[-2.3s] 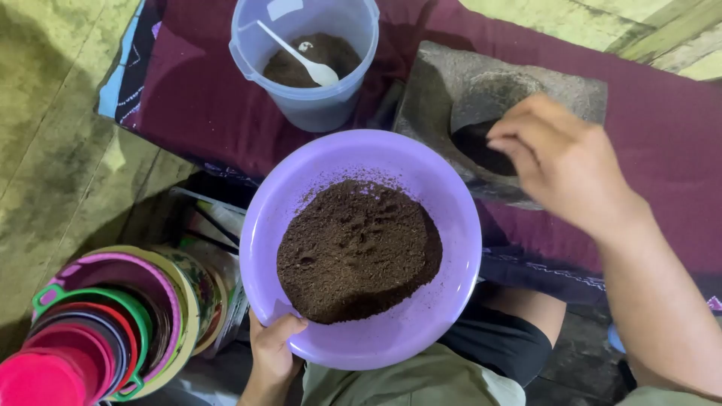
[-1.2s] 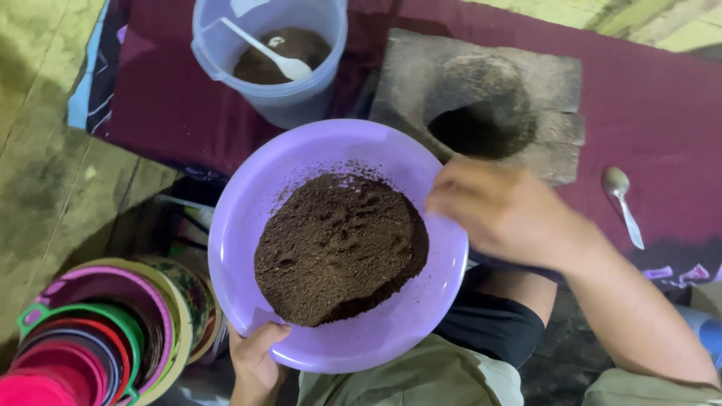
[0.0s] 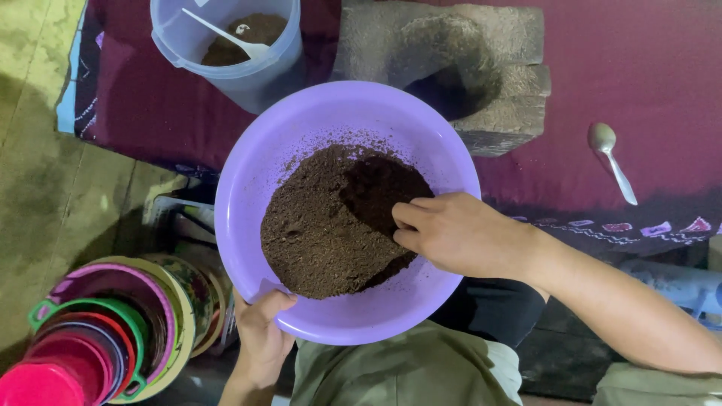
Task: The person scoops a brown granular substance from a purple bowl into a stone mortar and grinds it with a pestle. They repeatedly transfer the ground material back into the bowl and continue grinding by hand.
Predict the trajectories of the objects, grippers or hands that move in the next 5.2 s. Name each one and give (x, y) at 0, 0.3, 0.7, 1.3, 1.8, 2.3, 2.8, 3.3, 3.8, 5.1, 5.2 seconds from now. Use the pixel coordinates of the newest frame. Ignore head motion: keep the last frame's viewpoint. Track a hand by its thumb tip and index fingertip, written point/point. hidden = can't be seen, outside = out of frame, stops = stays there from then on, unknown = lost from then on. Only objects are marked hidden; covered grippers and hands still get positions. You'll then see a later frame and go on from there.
purple plastic bowl: (347, 213) (337, 221) (333, 213) (343, 199) (359, 202) (365, 216) (374, 226) (368, 231) (365, 237) (493, 239) (508, 242)
left hand: (290, 300)/(273, 295) (283, 306)/(268, 312) (282, 302)/(267, 303) (286, 292)/(267, 289) (296, 289)/(273, 294) (299, 291)/(280, 287) (304, 288)/(291, 267) (303, 290)/(287, 287) (303, 293)/(292, 285) (405, 258)/(392, 246) (421, 259)/(416, 225)
right hand: (422, 235)/(413, 240) (420, 197)/(419, 191) (451, 108)/(445, 97) (430, 219)/(424, 231) (407, 258)/(410, 268) (408, 264)/(418, 275) (411, 284)/(415, 287) (423, 251)/(404, 265) (456, 76)/(450, 38) (566, 290)/(609, 267) (580, 298)/(662, 285)

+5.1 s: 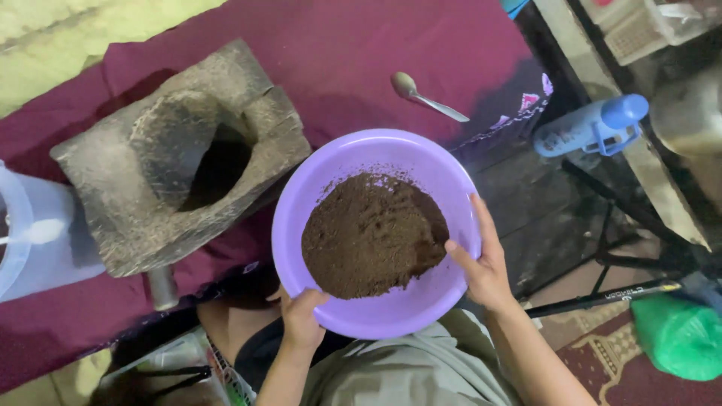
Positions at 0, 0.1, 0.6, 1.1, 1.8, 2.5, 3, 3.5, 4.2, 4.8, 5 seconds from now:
purple plastic bowl: (377, 233) (397, 220) (452, 196) (460, 209) (439, 202) (442, 214) (463, 210) (460, 208) (437, 229) (394, 263) (369, 273)
left hand: (323, 296)/(305, 295) (345, 280)/(327, 249) (377, 251)/(361, 225) (386, 251)/(371, 241) (368, 246)/(354, 241) (380, 256)/(363, 226) (372, 270)/(359, 263) (372, 272)/(352, 266) (368, 296)/(345, 293) (332, 332)/(331, 286) (317, 348)/(303, 333)
right hand: (452, 243)/(473, 197) (473, 235)/(522, 184) (508, 263)/(541, 218) (525, 268)/(536, 232) (512, 265)/(518, 229) (504, 271)/(518, 226) (535, 280)/(557, 230) (531, 277)/(556, 233) (446, 258)/(414, 250) (417, 267)/(383, 280) (384, 268)/(349, 289)

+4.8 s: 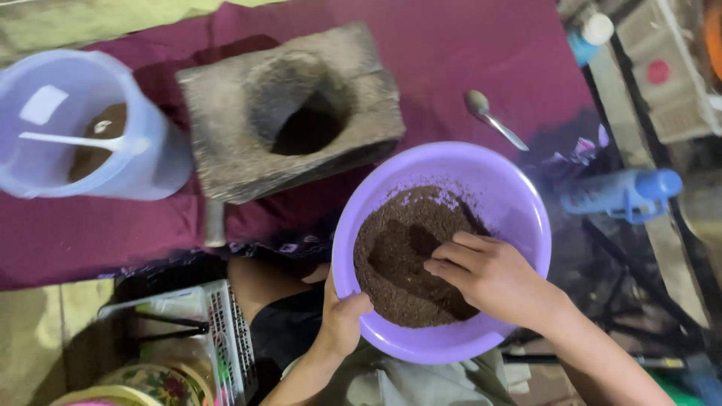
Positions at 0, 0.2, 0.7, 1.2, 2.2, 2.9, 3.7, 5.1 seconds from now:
purple plastic bowl: (441, 253) (412, 259) (377, 264) (377, 262) (356, 253) (361, 261) (334, 263) hidden
left hand: (369, 302)/(376, 260) (347, 316)/(336, 299) (326, 329)/(311, 317) (322, 328)/(311, 315) (301, 325)/(298, 310) (308, 338)/(285, 340) (290, 344)/(272, 352) unknown
right hand: (465, 260)/(431, 264) (437, 252)/(402, 262) (319, 127)/(312, 122) (308, 103)/(301, 101) (339, 247)/(324, 220) (355, 255)/(323, 253) (320, 229)/(311, 240) (352, 227)/(357, 232)

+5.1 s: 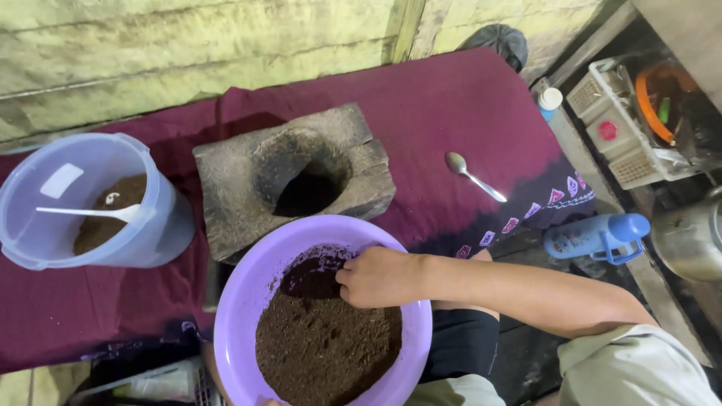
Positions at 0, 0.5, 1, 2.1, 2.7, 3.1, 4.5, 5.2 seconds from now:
purple plastic bowl: hidden hidden (332, 320) (342, 311) (343, 314) (335, 318) (377, 302) (403, 297)
right hand: (355, 284)/(361, 289) (345, 281)/(354, 289) (343, 258)/(322, 270) (328, 276)/(321, 279) (351, 290)/(337, 296) (297, 217)/(302, 218) (445, 333)/(442, 290) (472, 354)/(472, 342)

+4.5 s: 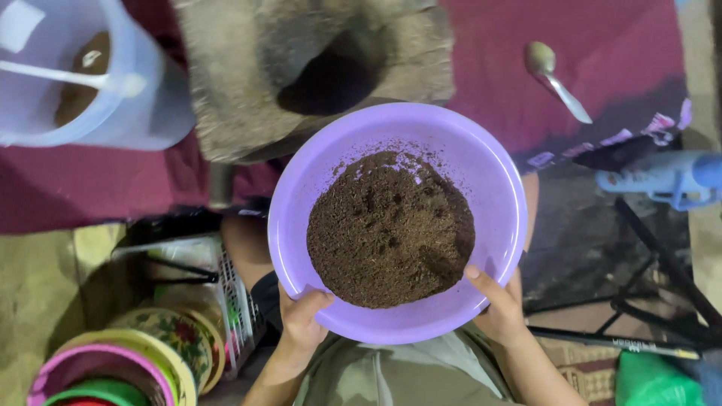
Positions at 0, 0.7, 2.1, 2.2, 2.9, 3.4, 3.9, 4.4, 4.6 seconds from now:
purple plastic bowl: (397, 223) (425, 217) (438, 218) (437, 217) (424, 217) (418, 219) (409, 220) (415, 220) (418, 216)
left hand: (324, 293)/(312, 292) (361, 198)/(376, 203) (318, 45)/(309, 53) (287, 55)/(326, 52) (382, 189)/(392, 189) (399, 190)/(407, 193) (392, 196)/(397, 198) (388, 182)/(400, 183) (401, 154)/(395, 162)
right hand: (468, 269)/(475, 219) (489, 286)/(492, 272) (500, 286)/(506, 250) (500, 286)/(505, 255) (489, 281)/(488, 253) (490, 284)/(491, 258) (483, 294)/(484, 264) (489, 289)/(491, 258) (487, 285)/(488, 265)

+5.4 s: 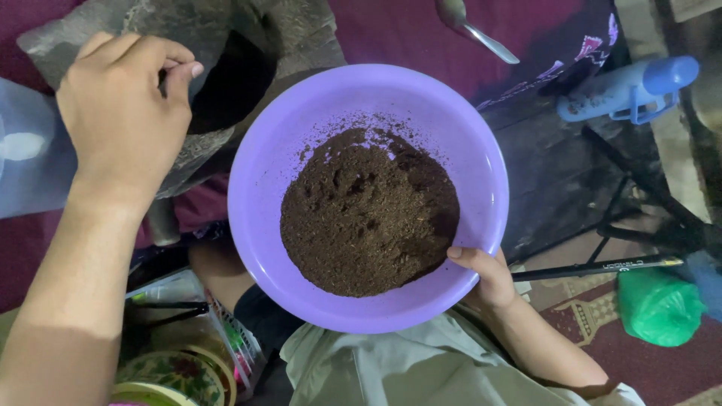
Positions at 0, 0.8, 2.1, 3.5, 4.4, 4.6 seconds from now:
left hand: (183, 65)/(187, 68) (388, 225)/(393, 228) (346, 205)/(367, 206) (307, 173)/(343, 170) (320, 209)/(344, 202) (333, 208)/(336, 205)
right hand: (455, 253)/(453, 217) (446, 251)/(440, 221) (453, 247)/(449, 202) (454, 253)/(452, 205) (457, 251)/(450, 218) (452, 252)/(452, 208)

